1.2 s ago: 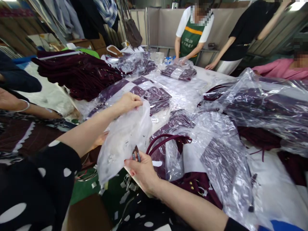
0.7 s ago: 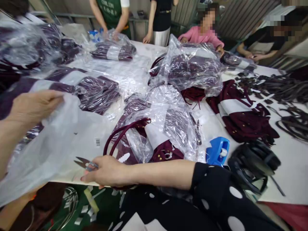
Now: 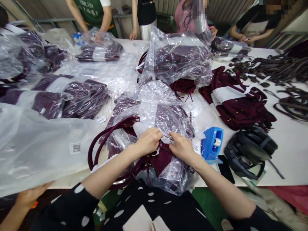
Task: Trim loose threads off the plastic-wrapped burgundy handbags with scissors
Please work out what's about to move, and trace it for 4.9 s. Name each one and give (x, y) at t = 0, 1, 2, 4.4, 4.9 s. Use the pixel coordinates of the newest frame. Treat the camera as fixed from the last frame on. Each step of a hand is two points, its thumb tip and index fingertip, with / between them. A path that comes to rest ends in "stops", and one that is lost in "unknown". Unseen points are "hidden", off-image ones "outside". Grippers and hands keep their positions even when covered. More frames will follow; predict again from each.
small thread scissors: (169, 139) (170, 147) (161, 144) hidden hidden
plastic-wrapped burgundy handbag: (154, 151) (154, 152) (152, 153) (104, 152) (101, 153)
left hand: (158, 139)/(160, 140) (157, 139)/(158, 140) (154, 150)/(155, 152) (50, 172)/(53, 165) (15, 196)/(24, 187)
right hand: (173, 142)/(169, 135) (169, 152)/(166, 145) (164, 148)/(156, 146) unknown

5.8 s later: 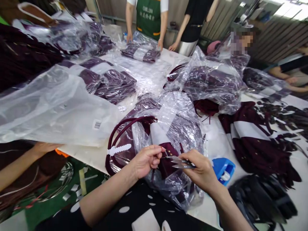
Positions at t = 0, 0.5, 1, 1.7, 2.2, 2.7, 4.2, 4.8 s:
small thread scissors: (183, 164) (170, 166) (170, 163) (179, 171) (187, 165) (200, 166) (209, 178) (219, 191)
white barcode tag: hidden hidden hidden (170, 163) (172, 151) (183, 142) (205, 172) (213, 174)
left hand: (163, 150)/(165, 151) (168, 161)/(173, 160) (168, 161)/(168, 162) (164, 159)/(165, 159) (165, 149)/(164, 151) (176, 146)/(171, 146) (184, 163)/(182, 155) (177, 160)/(175, 152)
right hand: (182, 162)/(178, 161) (171, 164)/(171, 164) (170, 163)/(167, 158) (178, 173)/(176, 172) (184, 166)/(184, 166) (187, 163)/(190, 153) (206, 177)/(209, 174) (217, 192)/(216, 185)

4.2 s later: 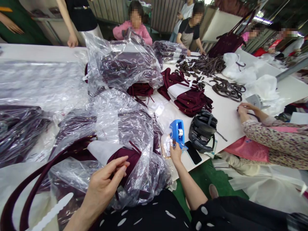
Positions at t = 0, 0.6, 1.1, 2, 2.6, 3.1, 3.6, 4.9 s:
small thread scissors: (174, 144) (181, 148) (168, 142) (148, 146) (161, 86) (155, 138) hidden hidden
plastic-wrapped burgundy handbag: (113, 166) (115, 165) (116, 165) (117, 170) (114, 173) (113, 163) hidden (105, 143)
left hand: (126, 167)/(127, 157) (120, 170)/(121, 160) (116, 173)/(117, 161) (59, 164)/(53, 160) (73, 120)/(70, 121) (7, 182)/(7, 198) (92, 126)/(94, 122) (105, 118)/(105, 117)
right hand: (171, 145)/(173, 141) (180, 151)/(178, 146) (174, 145)/(172, 144) (143, 151)/(148, 138) (156, 92)/(157, 91) (150, 146)/(146, 145) unknown

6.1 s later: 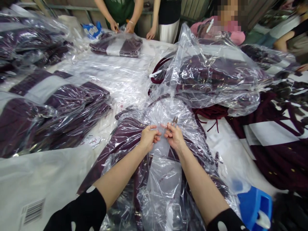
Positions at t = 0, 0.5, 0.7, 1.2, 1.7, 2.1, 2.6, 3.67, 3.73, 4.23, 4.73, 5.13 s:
small thread scissors: (174, 123) (176, 123) (177, 124) (180, 124) (183, 127) (185, 123) (174, 134) (166, 131) (166, 131) (165, 135) (203, 118) (163, 119)
plastic-wrapped burgundy handbag: (161, 141) (162, 141) (162, 141) (162, 141) (162, 140) (163, 140) (161, 140) (156, 140) (156, 140) (156, 140) (158, 140) (155, 141)
left hand: (158, 131)/(157, 127) (161, 134)/(161, 130) (164, 132)/(165, 127) (166, 131)/(167, 121) (165, 132)/(163, 131) (171, 128)/(170, 129) (172, 126)/(169, 127) (171, 127)/(169, 128) (171, 127)/(168, 128) (170, 126)/(167, 127) (161, 141)/(166, 138) (158, 141)/(160, 137)
right hand: (167, 124)/(169, 124) (167, 126)/(170, 125) (169, 126)/(171, 125) (172, 126)/(172, 126) (174, 124)/(176, 125) (174, 124)/(178, 126) (176, 137)/(172, 142) (168, 134)/(167, 139) (168, 134)/(167, 139) (171, 135)/(169, 137) (192, 119)/(189, 118) (157, 123)/(161, 122)

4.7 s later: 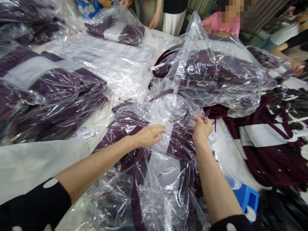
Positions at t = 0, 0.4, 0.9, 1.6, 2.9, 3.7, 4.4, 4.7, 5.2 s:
small thread scissors: (205, 117) (164, 115) (170, 115) (169, 115) (167, 117) (175, 120) (183, 122) (173, 135) (166, 132)
left hand: (161, 138)/(166, 135) (157, 137)/(160, 134) (159, 119)/(156, 120) (161, 130)/(158, 125) (159, 136)/(157, 133) (164, 134)/(166, 127) (165, 129)/(163, 130) (165, 127)/(163, 129) (164, 126)/(163, 129)
right hand: (194, 117)/(190, 116) (158, 119)/(161, 118) (165, 121)/(165, 118) (160, 120)/(165, 121) (158, 122)/(161, 123) unknown

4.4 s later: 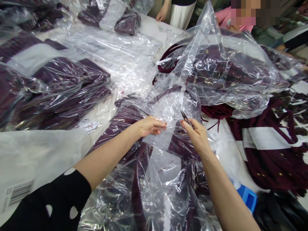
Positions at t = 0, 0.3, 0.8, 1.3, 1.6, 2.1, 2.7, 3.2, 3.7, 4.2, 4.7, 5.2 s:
small thread scissors: (187, 119) (176, 132) (169, 128) (171, 127) (164, 128) (162, 128) (184, 127) (219, 123) (217, 126) (165, 135) (178, 138) (207, 137)
plastic-wrapped burgundy handbag: (161, 136) (161, 135) (160, 136) (160, 136) (159, 137) (158, 137) (161, 136) (163, 129) (162, 129) (161, 128) (162, 128) (169, 126)
left hand: (168, 125)/(165, 126) (168, 123)/(166, 125) (167, 123)/(166, 125) (165, 121)/(166, 125) (159, 116)/(166, 125) (161, 117)/(166, 128) (167, 132)/(167, 122) (143, 78)/(126, 58) (158, 113)/(157, 116) (138, 126)/(129, 123) (156, 108)/(150, 103) (175, 132)/(175, 125)
right hand: (181, 124)/(179, 124) (179, 131)/(179, 141) (172, 128)/(172, 137) (173, 127)/(171, 135) (169, 129)/(169, 137) (164, 126)/(165, 135) (174, 130)/(181, 119) (216, 117)/(215, 116) (212, 123)/(208, 123) (162, 136)/(163, 142) (179, 140)/(179, 143) (205, 140)/(205, 138)

